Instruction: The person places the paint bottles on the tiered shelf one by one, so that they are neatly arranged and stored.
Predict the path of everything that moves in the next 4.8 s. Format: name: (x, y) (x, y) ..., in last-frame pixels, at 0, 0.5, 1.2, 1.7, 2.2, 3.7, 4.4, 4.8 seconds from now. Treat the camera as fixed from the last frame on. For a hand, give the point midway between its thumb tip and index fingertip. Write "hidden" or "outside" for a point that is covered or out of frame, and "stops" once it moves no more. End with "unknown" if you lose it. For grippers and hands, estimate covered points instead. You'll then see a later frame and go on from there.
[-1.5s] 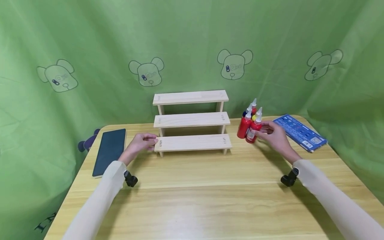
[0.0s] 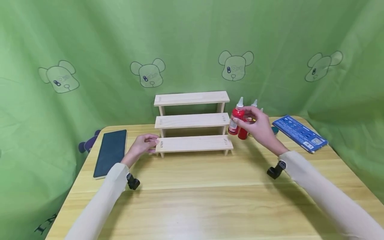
red paint bottle: (236, 120) (221, 113) (199, 99) (187, 92) (181, 87) (174, 87) stops
right hand: (245, 114) (229, 107) (208, 92) (196, 86) (190, 80) (205, 84) (257, 91) (277, 96)

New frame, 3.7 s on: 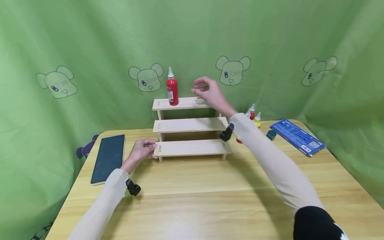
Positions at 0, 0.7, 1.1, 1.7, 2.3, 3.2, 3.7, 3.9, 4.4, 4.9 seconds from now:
yellow paint bottle: (257, 123) (257, 123) (257, 123) (257, 123) (253, 128) (257, 126) (262, 112) (261, 106) (245, 98) (232, 95)
right hand: (203, 88) (254, 95) (274, 100) (272, 120) (264, 124) (270, 121) (272, 107) (270, 101) (254, 92) (241, 91)

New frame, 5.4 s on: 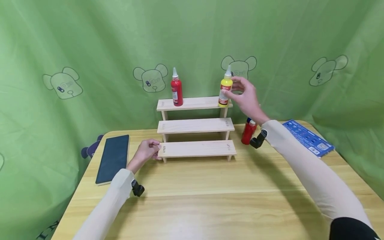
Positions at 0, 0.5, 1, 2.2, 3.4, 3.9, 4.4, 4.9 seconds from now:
yellow paint bottle: (225, 91) (206, 90) (197, 89) stops
right hand: (234, 86) (216, 84) (206, 85) (215, 95) (260, 105) (264, 112) (260, 120) (259, 127)

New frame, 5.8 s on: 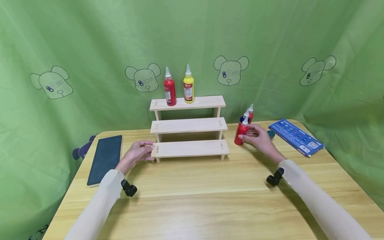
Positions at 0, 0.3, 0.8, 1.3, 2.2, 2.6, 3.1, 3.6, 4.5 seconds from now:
red paint bottle: (241, 133) (241, 133) (244, 125) (242, 111) (222, 90) (209, 89) (206, 89) stops
right hand: (252, 130) (252, 130) (254, 122) (252, 107) (232, 86) (220, 85) (216, 86) (218, 90) (243, 94)

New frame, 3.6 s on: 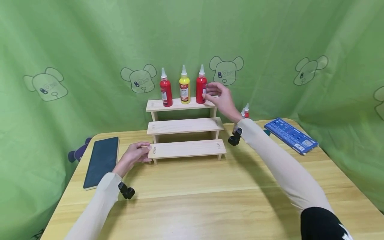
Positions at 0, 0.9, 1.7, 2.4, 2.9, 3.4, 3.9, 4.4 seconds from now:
dark blue paint bottle: (237, 124) (237, 124) (237, 124) (237, 125) (236, 126) (237, 125) (240, 115) (230, 109)
right hand: (214, 91) (238, 94) (257, 112) (249, 121) (248, 121) (249, 118) (252, 106) (239, 101)

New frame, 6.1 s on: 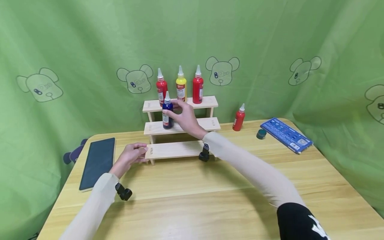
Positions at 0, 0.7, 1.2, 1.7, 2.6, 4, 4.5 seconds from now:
orange-red paint bottle: (239, 119) (239, 119) (239, 119) (239, 119) (239, 119) (239, 120) (236, 112)
right hand: (175, 107) (181, 115) (200, 110) (229, 107) (257, 106) (247, 111) (244, 100)

